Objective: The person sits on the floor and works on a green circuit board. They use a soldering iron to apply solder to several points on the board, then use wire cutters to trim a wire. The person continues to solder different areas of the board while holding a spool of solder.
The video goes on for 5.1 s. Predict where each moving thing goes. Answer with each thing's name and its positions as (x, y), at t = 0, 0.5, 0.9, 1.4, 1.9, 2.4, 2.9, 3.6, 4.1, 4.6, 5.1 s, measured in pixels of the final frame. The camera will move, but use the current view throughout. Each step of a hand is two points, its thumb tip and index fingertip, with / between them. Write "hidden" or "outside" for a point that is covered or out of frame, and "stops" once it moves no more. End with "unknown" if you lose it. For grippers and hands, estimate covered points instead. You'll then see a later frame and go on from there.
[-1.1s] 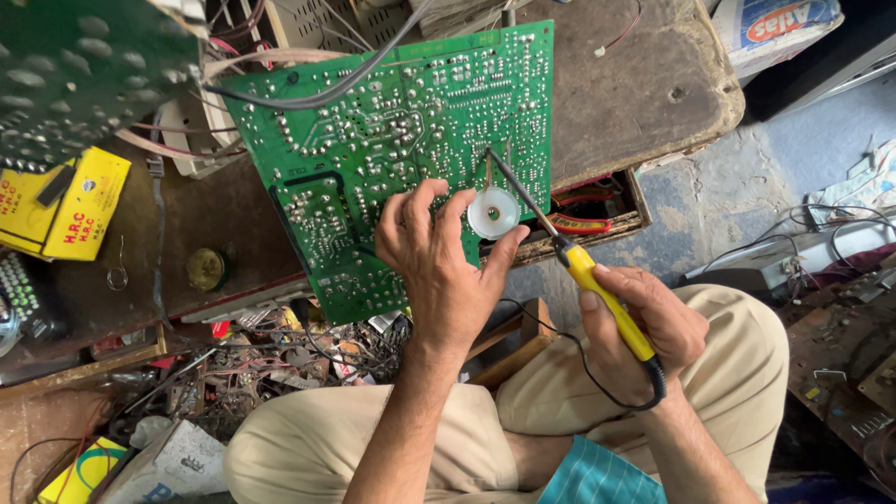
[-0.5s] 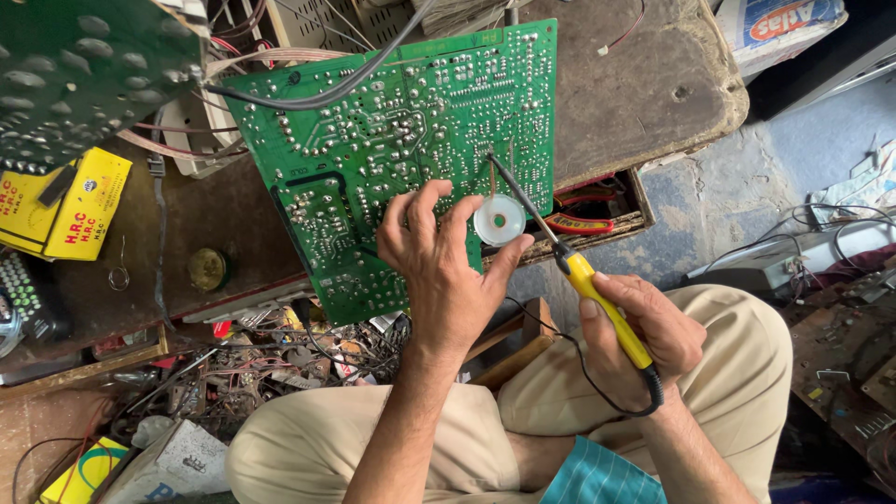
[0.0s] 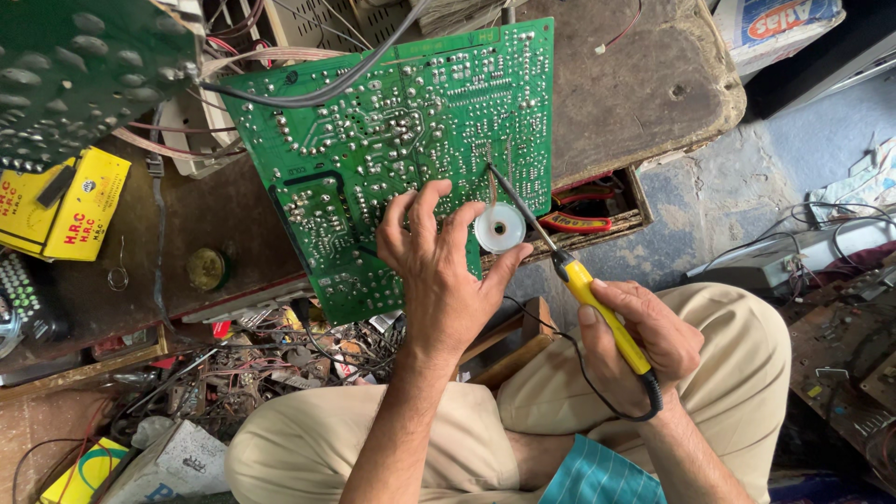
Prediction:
yellow soldering iron: (584, 286) (581, 295) (579, 302) (581, 313) (590, 321) (656, 338) (610, 296) (587, 281) stops
small white spool of solder wick: (500, 228) (499, 239) (496, 246) (496, 256) (498, 260) (493, 251) (490, 221) stops
left hand: (528, 251)/(482, 212) (520, 265)/(480, 219) (519, 274)/(481, 228) (516, 283)/(483, 237) (516, 290)/(489, 243) (511, 279)/(482, 230) (515, 245)/(476, 201) stops
right hand: (593, 300)/(602, 282) (590, 311)/(600, 293) (589, 319)/(598, 299) (590, 328)/(597, 310) (600, 340)/(608, 319) (675, 362)/(684, 341) (624, 318)/(631, 300) (598, 301)/(606, 280) stops

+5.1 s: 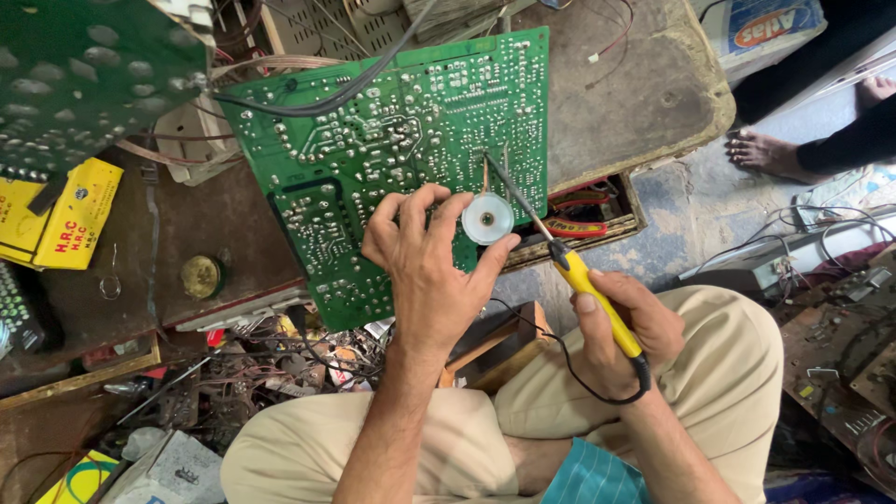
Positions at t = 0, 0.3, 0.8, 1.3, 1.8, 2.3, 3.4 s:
yellow soldering iron: (580, 274) (579, 280) (576, 287) (578, 287) (580, 287) (579, 294) (584, 303)
small white spool of solder wick: (487, 220) (490, 224) (493, 229) (493, 231) (497, 236) (497, 240) (496, 253)
left hand: (517, 244)/(472, 200) (518, 249)/(478, 205) (518, 256)/(481, 209) (517, 257)/(480, 210) (516, 265)/(484, 218) (517, 268)/(486, 222) (513, 282)/(484, 236)
right hand: (590, 294)/(597, 275) (589, 299)/(596, 281) (585, 304)/(596, 286) (586, 305)/(598, 288) (589, 309)/(597, 291) (586, 311)/(596, 294) (590, 319)/(600, 304)

